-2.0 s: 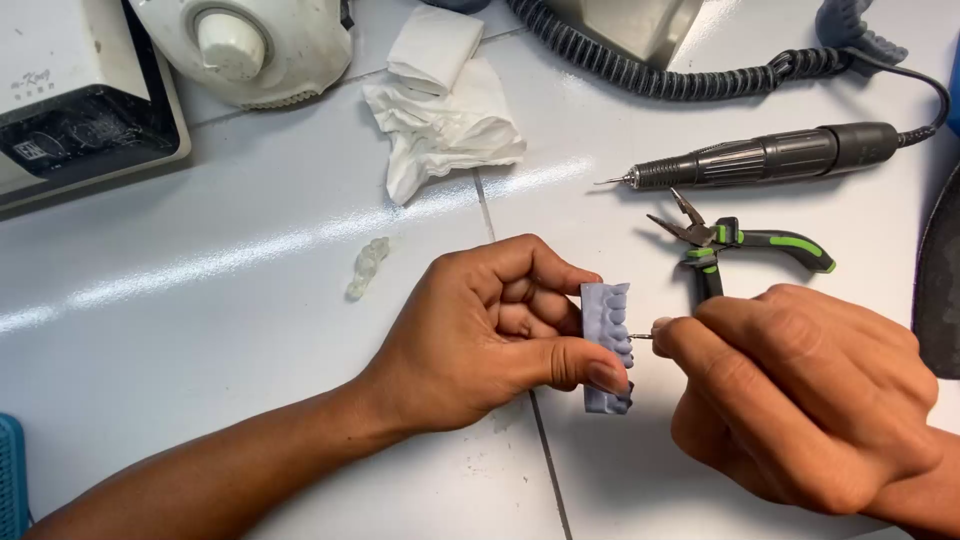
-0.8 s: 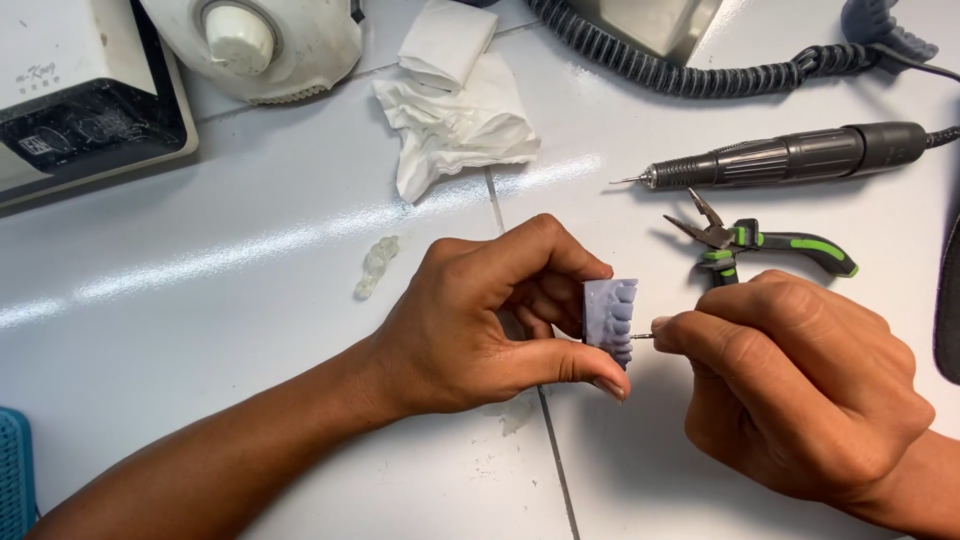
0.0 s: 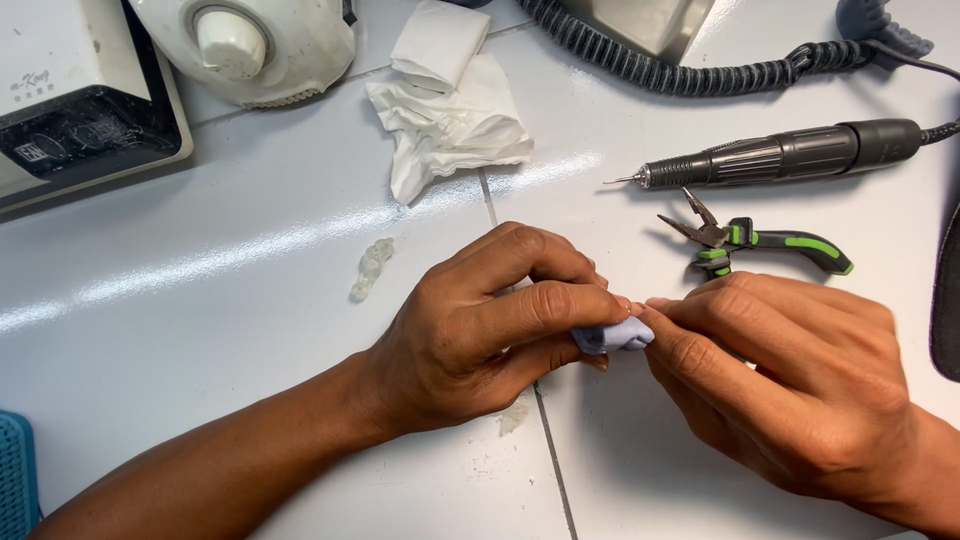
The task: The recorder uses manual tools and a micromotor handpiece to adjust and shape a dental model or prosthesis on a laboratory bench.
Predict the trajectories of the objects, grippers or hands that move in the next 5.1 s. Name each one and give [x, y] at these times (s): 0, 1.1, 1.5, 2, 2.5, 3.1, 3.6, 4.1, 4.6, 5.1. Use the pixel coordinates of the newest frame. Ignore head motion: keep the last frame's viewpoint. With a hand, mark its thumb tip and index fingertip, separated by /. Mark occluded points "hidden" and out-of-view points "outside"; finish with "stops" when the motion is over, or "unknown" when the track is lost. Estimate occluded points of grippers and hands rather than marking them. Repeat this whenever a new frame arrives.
lavender dental model: [614, 334] [594, 295] [588, 294] [589, 300] [593, 312] [586, 319] [582, 324] [582, 328] [593, 321] [603, 316]
thin metal dental bur: hidden hidden [694, 315] [655, 337] [645, 322] [635, 343] [630, 345] [626, 348] [638, 335] [646, 333]
left hand: [609, 365]/[631, 313] [572, 315]/[580, 272] [586, 334]/[560, 298] [565, 330]/[563, 302] [570, 345]/[568, 312] [599, 372]/[557, 330] [607, 382]/[571, 313] [609, 386]/[560, 336] [610, 404]/[573, 330] [616, 404]/[584, 324]
right hand: [646, 336]/[644, 311] [685, 305]/[725, 300] [681, 315]/[720, 315] [659, 332]/[676, 319] [665, 321]/[662, 305] [659, 337]/[662, 328] [655, 347]/[651, 335] [649, 357]/[643, 342] [674, 338]/[664, 324] [684, 333]/[683, 323]

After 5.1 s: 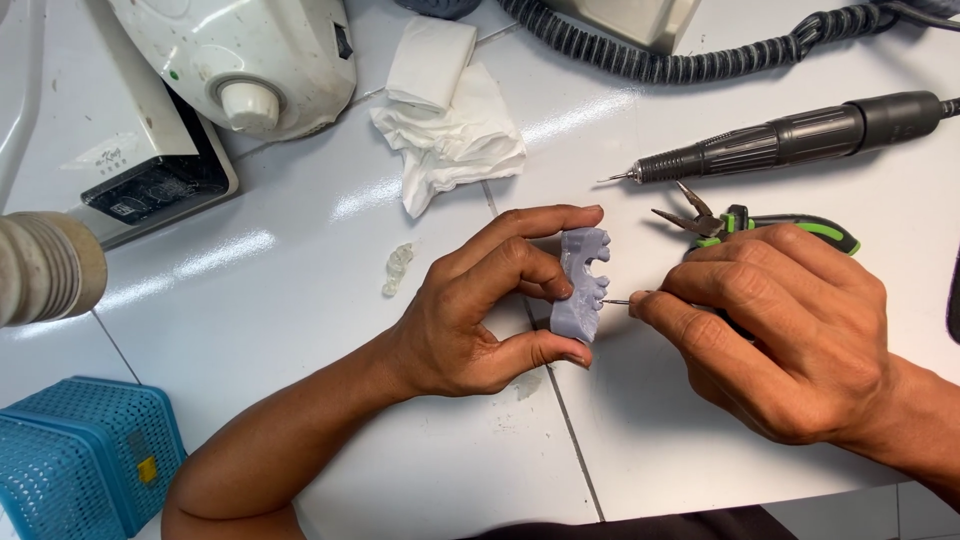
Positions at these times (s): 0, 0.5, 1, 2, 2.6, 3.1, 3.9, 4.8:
lavender dental model: [579, 285] [587, 293] [586, 300] [585, 304] [588, 308] stops
thin metal dental bur: [618, 301] [627, 310] [642, 317] [629, 319] stops
left hand: [587, 365]/[562, 293] [584, 380]/[555, 310] [592, 378]/[598, 236] [595, 368]/[607, 242] [596, 375]/[604, 254] [596, 376]/[605, 257] [593, 387]/[605, 258] [596, 397]/[610, 254]
right hand: [658, 300]/[651, 292] [630, 313]/[661, 295] [633, 359]/[667, 294] [645, 320]/[663, 316] [655, 332]/[694, 330] [650, 323]/[671, 322] [648, 327]/[673, 333] [647, 330]/[671, 320]

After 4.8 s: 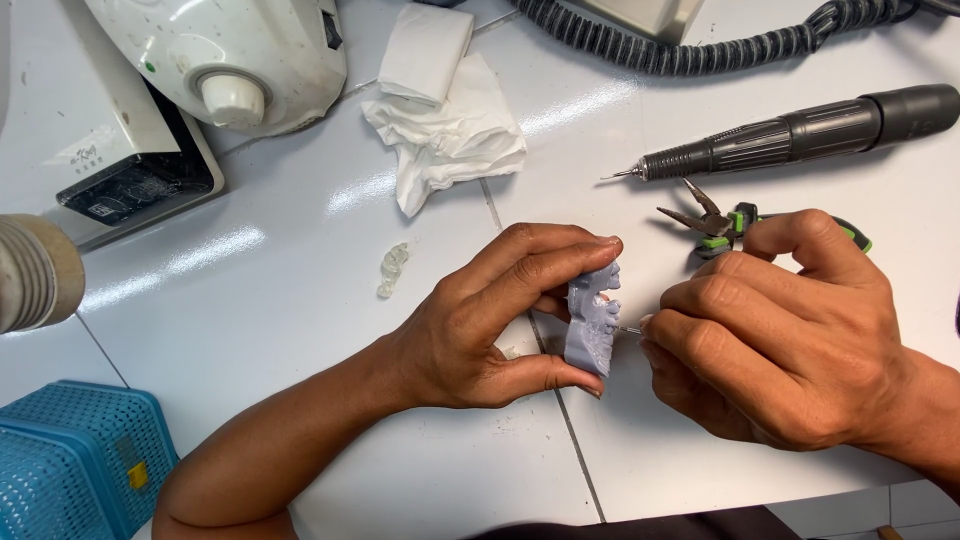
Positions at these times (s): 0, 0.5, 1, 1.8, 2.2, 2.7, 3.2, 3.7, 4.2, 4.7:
lavender dental model: [591, 318] [591, 323] [591, 330] [572, 328] [570, 333] stops
thin metal dental bur: [630, 330] [627, 336] [628, 345] [621, 333] [611, 341] stops
left hand: [595, 405]/[609, 258] [592, 412]/[605, 264] [590, 419]/[609, 272] [586, 403]/[591, 267] [580, 405]/[595, 280] [579, 413]/[593, 285] [574, 414]/[586, 280] [575, 409]/[588, 274] [576, 417]/[588, 281] [578, 421]/[585, 271]
right hand: [646, 334]/[672, 325] [634, 350]/[657, 338] [632, 359]/[663, 353] [648, 349]/[665, 328] [626, 351]/[643, 339] [616, 343]/[668, 358] [629, 345]/[643, 344] [622, 359]/[650, 344] [610, 351]/[674, 359] [629, 359]/[640, 337]

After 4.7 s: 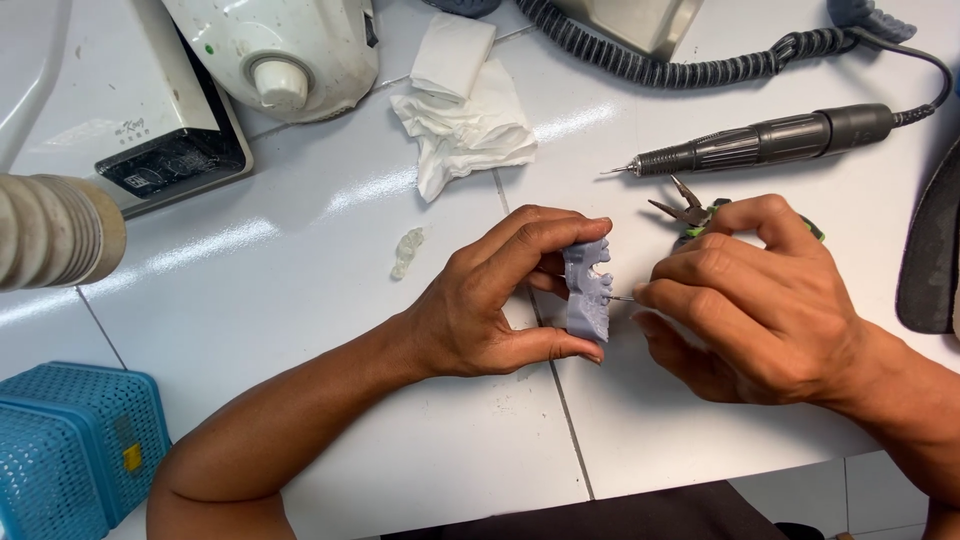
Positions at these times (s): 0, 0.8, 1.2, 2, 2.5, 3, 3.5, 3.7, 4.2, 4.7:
lavender dental model: [586, 289] [594, 303] [597, 311] [583, 288] [588, 294] [591, 330] [589, 321] [590, 320] [625, 338] [589, 282]
thin metal dental bur: [621, 299] [621, 314] [626, 323] [627, 295] [633, 310] [633, 352] [630, 347] [634, 335] [641, 303] [640, 288]
left hand: [595, 371]/[608, 231] [592, 385]/[620, 244] [592, 394]/[616, 260] [593, 373]/[602, 222] [591, 386]/[600, 236] [568, 407]/[615, 295] [558, 397]/[612, 283] [566, 410]/[604, 264] [613, 337]/[654, 372] [599, 347]/[589, 227]
right hand: [639, 315]/[650, 293] [625, 323]/[641, 310] [636, 317]/[650, 317] [629, 331]/[659, 284] [667, 299]/[678, 306] [644, 354]/[668, 341] [654, 333]/[662, 328] [687, 301]/[671, 316] [669, 285]/[682, 296] [634, 297]/[662, 287]

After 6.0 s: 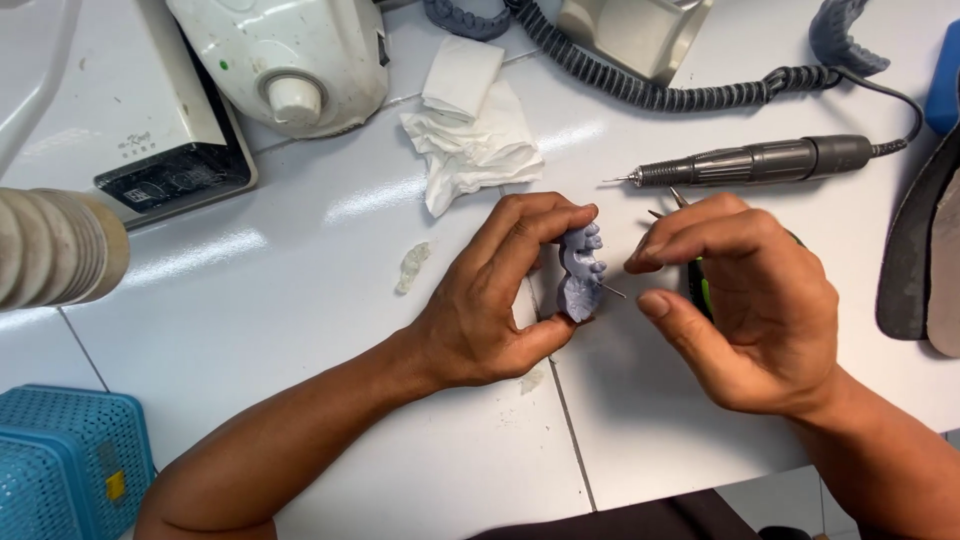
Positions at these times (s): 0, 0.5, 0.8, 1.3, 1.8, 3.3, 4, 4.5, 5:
left hand: [556, 319]/[589, 213] [586, 332]/[595, 223] [592, 337]/[595, 226] [594, 352]/[599, 225] [597, 356]/[601, 224] [561, 315]/[602, 216] [554, 317]/[600, 221] stops
right hand: [648, 297]/[665, 250] [614, 311]/[636, 287] [611, 313]/[639, 283] [617, 296]/[635, 286] [614, 289]/[632, 282] [644, 236]/[652, 238] [621, 293]/[644, 287] [612, 295]/[630, 285] [605, 295]/[618, 283]

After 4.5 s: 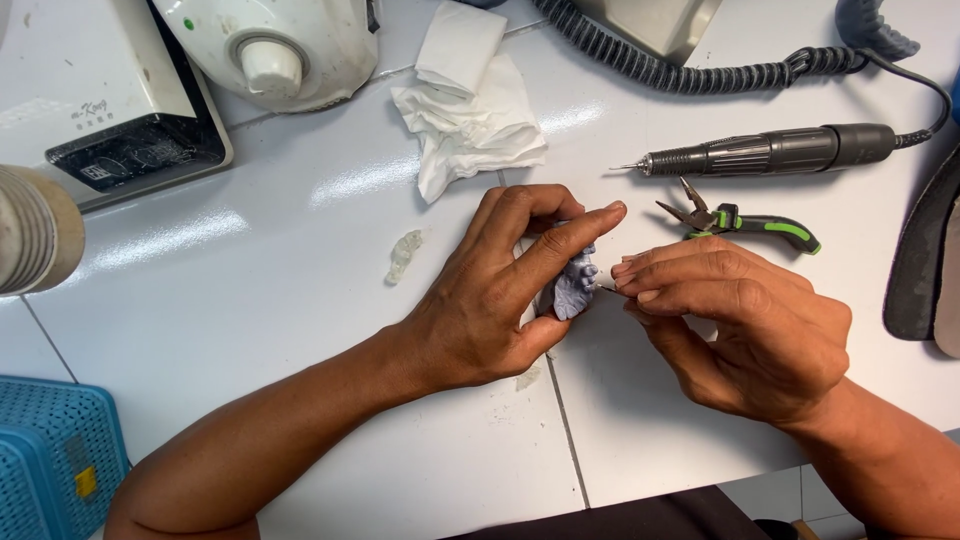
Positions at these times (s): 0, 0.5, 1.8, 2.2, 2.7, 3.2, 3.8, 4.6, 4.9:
lavender dental model: [574, 280] [575, 279] [580, 268] [585, 271] [611, 294] [615, 285] [603, 247] stops
thin metal dental bur: [614, 291] [609, 289] [614, 274] [617, 281] [648, 296] [646, 281] [602, 276] [596, 271] [595, 271]
left hand: [560, 312]/[620, 216] [560, 311]/[621, 211] [596, 344]/[594, 214] [599, 352]/[601, 211] [607, 390]/[625, 239] [603, 323]/[625, 247] [573, 281]/[588, 262] stops
right hand: [628, 297]/[651, 289] [619, 296]/[636, 286] [632, 287]/[646, 273] [624, 293]/[646, 278] [620, 333]/[667, 249] [615, 305]/[661, 246] [604, 271]/[613, 260] [603, 272]/[613, 272] [602, 269]/[610, 269]

